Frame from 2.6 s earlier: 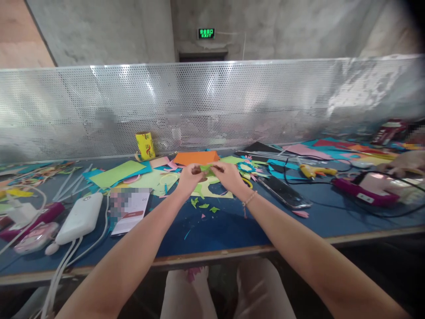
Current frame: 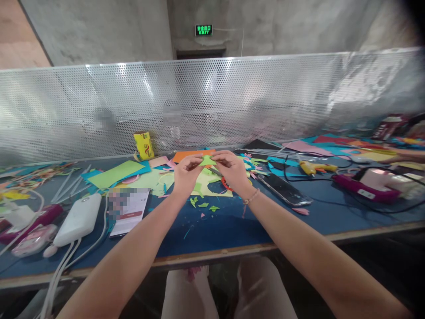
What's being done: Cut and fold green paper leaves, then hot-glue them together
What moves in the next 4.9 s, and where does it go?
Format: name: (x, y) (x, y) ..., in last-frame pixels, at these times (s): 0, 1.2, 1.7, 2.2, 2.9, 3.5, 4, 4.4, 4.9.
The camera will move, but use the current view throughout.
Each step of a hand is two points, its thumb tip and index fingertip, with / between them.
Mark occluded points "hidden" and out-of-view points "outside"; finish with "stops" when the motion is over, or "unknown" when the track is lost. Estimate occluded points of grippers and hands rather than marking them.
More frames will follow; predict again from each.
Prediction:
right hand: (214, 163)/(211, 161) (211, 164)/(211, 161) (211, 164)/(211, 160) (211, 164)/(212, 162) (211, 166)/(213, 163) (210, 168)/(210, 162) (210, 167)/(210, 164) (211, 164)/(212, 163) (208, 169)/(209, 166)

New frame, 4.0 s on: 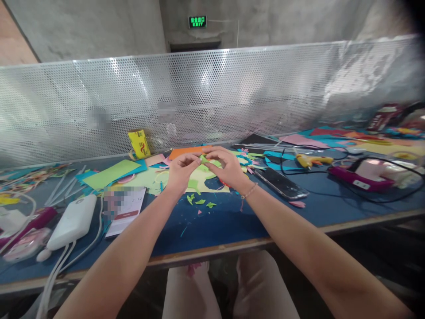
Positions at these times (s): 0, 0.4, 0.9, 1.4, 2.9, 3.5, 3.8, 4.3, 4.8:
small green paper leaf: (203, 159) (204, 160) (202, 165) (201, 169) (201, 167) (200, 168) (200, 168) stops
right hand: (205, 163)/(205, 160) (206, 160)/(207, 159) (203, 166)/(204, 163) (201, 167)/(202, 170) (206, 165)/(201, 165) (207, 167)/(201, 169) (207, 168)/(201, 169) (206, 159)/(207, 158) (201, 164)/(205, 168)

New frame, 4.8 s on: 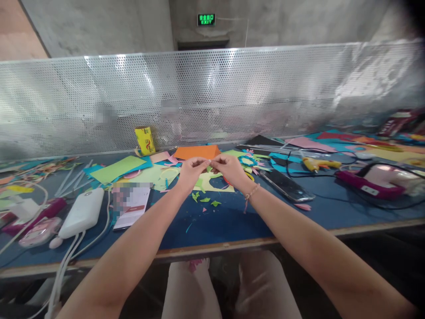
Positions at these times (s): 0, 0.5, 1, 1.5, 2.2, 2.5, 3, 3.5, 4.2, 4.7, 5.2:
right hand: (208, 163)/(212, 166) (209, 168)/(206, 156) (211, 163)/(208, 163) (214, 158)/(213, 161) (215, 155)/(213, 160) (210, 161)/(213, 164) (210, 160)/(209, 162) (212, 165)/(205, 166) (212, 163)/(210, 164) (211, 164)/(209, 165) (211, 165)/(207, 167)

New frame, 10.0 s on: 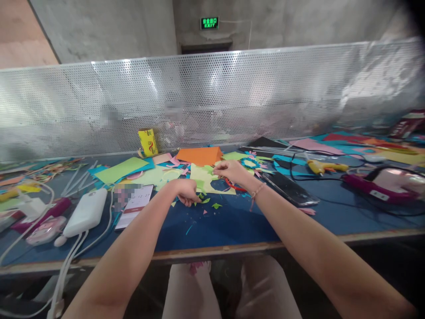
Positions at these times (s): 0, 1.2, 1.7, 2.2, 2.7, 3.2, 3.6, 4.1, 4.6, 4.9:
green paper square: hidden (204, 187) (202, 185) (199, 178) (207, 166) (206, 164) (197, 160) (194, 160) (190, 158) (190, 159)
red and yellow scissors: (234, 183) (234, 183) (234, 183) (234, 183) (234, 183) (234, 183) (230, 178) (226, 167) (212, 168) (209, 168)
pale green sheet with cutouts: (208, 182) (205, 176) (203, 175) (200, 183) (208, 184) stops
left hand: (205, 206)/(192, 205) (203, 194)/(192, 194) (203, 200)/(192, 196) (195, 163)/(192, 168) (202, 168)/(200, 166) (206, 166)/(204, 168) (201, 163)/(198, 161) (199, 160)/(195, 160) (194, 157)/(192, 157) (196, 156)/(194, 157)
right hand: (213, 173)/(214, 174) (215, 196)/(213, 197) (204, 182)/(204, 178) (202, 180)/(204, 180) (211, 168)/(209, 166) (211, 165)/(209, 165) (233, 182)/(236, 182) (219, 168)/(228, 171) (211, 171)/(214, 174) (209, 172)/(211, 176)

